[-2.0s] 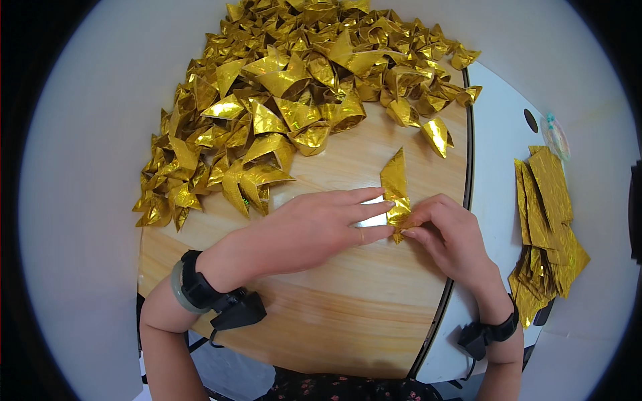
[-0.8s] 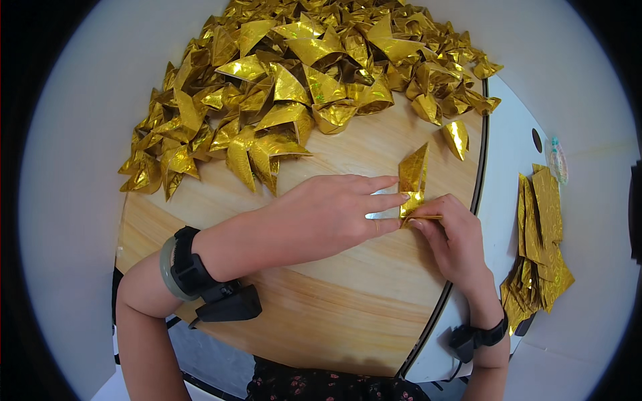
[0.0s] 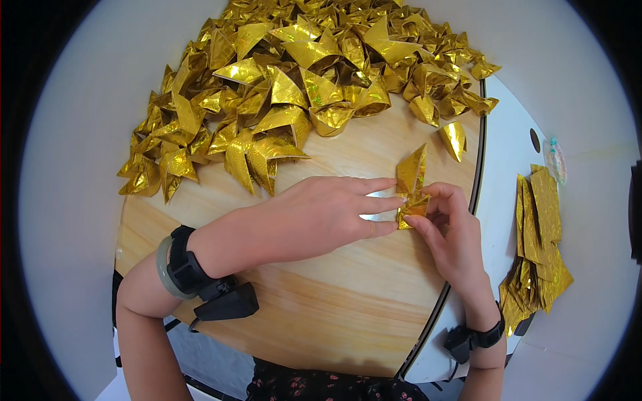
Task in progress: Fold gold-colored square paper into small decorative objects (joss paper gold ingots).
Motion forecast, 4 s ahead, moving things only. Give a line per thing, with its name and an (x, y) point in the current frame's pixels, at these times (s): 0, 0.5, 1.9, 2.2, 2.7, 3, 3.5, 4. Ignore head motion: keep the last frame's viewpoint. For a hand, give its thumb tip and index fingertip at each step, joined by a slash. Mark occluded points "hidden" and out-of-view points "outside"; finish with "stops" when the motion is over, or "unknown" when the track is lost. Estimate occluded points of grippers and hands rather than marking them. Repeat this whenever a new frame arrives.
gold foil paper: (411, 196) (401, 204) (420, 217) (396, 214) (395, 216) (395, 217) (397, 219) (393, 215)
left hand: (356, 227)/(390, 227) (359, 195)/(397, 187) (359, 203)/(395, 202) (348, 190)/(363, 197) (360, 235)/(387, 218) (357, 236)/(387, 216) (356, 222)/(369, 215) (359, 224)/(375, 206)
right hand: (409, 219)/(424, 189) (419, 238)/(411, 232) (435, 232)/(441, 206) (419, 244)/(412, 232) (422, 248)/(415, 236) (430, 262)/(419, 246) (420, 264)/(418, 248) (414, 242)/(422, 214)

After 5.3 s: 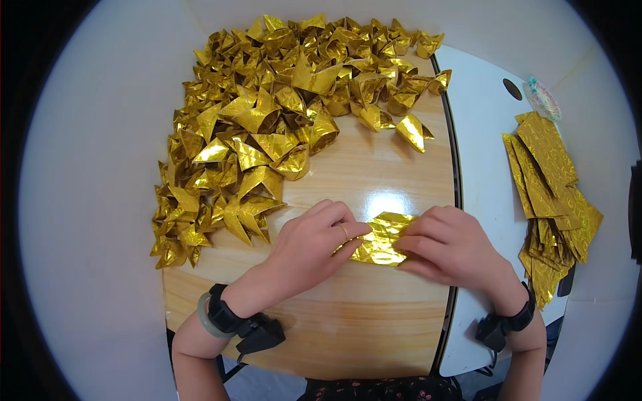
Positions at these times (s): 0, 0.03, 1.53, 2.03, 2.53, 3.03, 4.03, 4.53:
gold foil paper: (382, 241) (382, 241) (390, 237) (392, 235) (376, 223) (373, 222) (374, 214) (370, 211)
left hand: (356, 246)/(359, 235) (355, 248)/(357, 236) (365, 259)/(371, 248) (365, 266)/(383, 250) (364, 237)/(356, 221) (345, 265)/(380, 242) (348, 244)/(377, 237) (352, 246)/(375, 232)
right hand: (411, 253)/(411, 238) (408, 262)/(407, 247) (413, 232)/(418, 221) (413, 232)/(411, 218) (420, 261)/(404, 228) (416, 263)/(402, 244) (406, 248)/(400, 244) (394, 233)/(394, 222)

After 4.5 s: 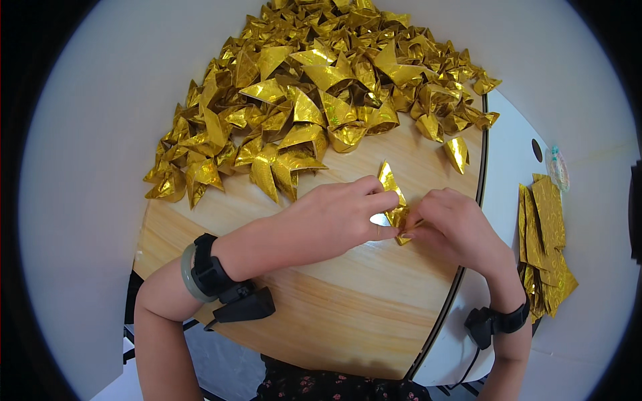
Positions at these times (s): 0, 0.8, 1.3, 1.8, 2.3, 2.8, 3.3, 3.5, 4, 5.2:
gold foil paper: (397, 209) (401, 206) (396, 204) (395, 204) (403, 205) (407, 224) (396, 236) (391, 237) (394, 247) (400, 217)
left hand: (370, 237)/(396, 230) (348, 214)/(385, 206) (352, 220)/(384, 221) (373, 234)/(396, 231) (361, 216)/(394, 211) (381, 223)/(411, 210) (363, 257)/(378, 237) (371, 237)/(389, 213) (359, 249)/(389, 239) (362, 211)/(378, 156)
right hand: (412, 237)/(416, 226) (403, 218)/(415, 186) (395, 216)/(406, 186) (399, 203)/(399, 174) (418, 225)/(416, 210) (417, 267)/(421, 263) (426, 257)/(434, 244) (415, 247)/(432, 231) (430, 252)/(438, 244) (428, 245)/(441, 221)

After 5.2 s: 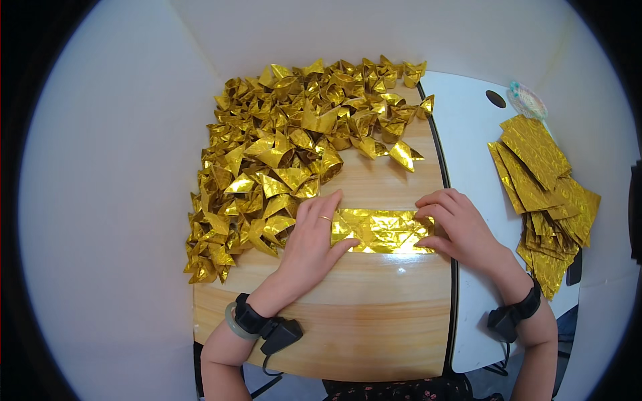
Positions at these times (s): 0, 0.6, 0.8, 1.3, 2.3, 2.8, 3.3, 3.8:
gold foil paper: (382, 232) (396, 232) (398, 236) (387, 233) (387, 235) (391, 239) (390, 253) (390, 257)
left hand: (351, 240)/(340, 194) (350, 245)/(364, 230) (352, 250)/(367, 240) (351, 250)/(366, 240) (357, 258)/(362, 249) (363, 266)/(372, 249) (369, 263)/(374, 250) (376, 266)/(374, 254)
right hand: (421, 244)/(421, 218) (426, 245)/(424, 220) (445, 250)/(427, 235) (426, 237)/(424, 223) (433, 234)/(425, 230) (422, 262)/(415, 237) (405, 263)/(412, 245) (408, 255)/(411, 240)

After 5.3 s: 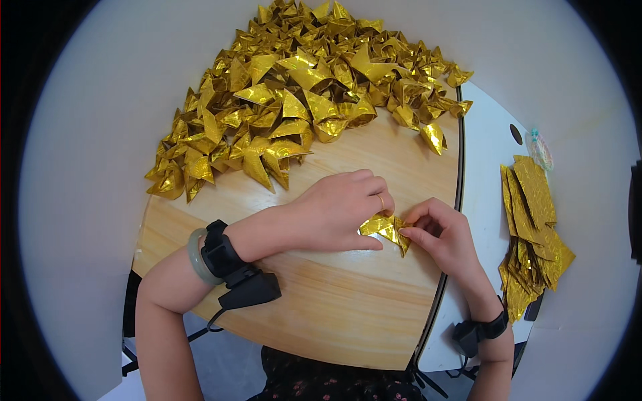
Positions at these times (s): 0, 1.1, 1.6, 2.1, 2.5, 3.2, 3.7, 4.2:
gold foil paper: (387, 230) (391, 227) (395, 229) (407, 226) (393, 221) (388, 223) (389, 227) (385, 224)
left hand: (374, 236)/(382, 214) (378, 223)/(381, 218) (388, 224)/(390, 209) (396, 221)/(404, 218) (368, 219)/(388, 221) (370, 220)/(386, 220) (377, 221)/(398, 214) (373, 232)/(386, 211)
right hand: (403, 234)/(409, 220) (403, 245)/(404, 227) (401, 236)/(414, 217) (413, 241)/(417, 223) (413, 244)/(404, 232) (403, 246)/(401, 234) (394, 233)/(407, 209) (399, 233)/(404, 215)

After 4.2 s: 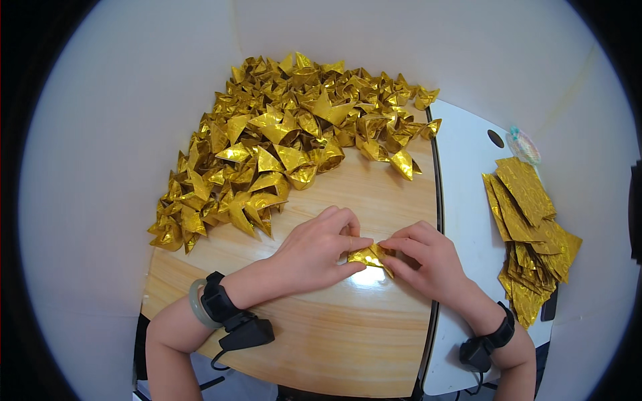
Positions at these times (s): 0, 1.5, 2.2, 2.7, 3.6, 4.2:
gold foil paper: (370, 257) (374, 262) (399, 211) (400, 212) (398, 207) (405, 220)
left hand: (360, 266)/(370, 244) (371, 256)/(372, 250) (389, 205)/(388, 210) (386, 206)/(382, 200) (383, 203)/(385, 201) (391, 207)/(397, 194)
right hand: (386, 263)/(388, 245) (379, 248)/(382, 249) (411, 202)/(403, 218) (401, 216)/(396, 222) (416, 205)/(399, 204) (421, 210)/(405, 209)

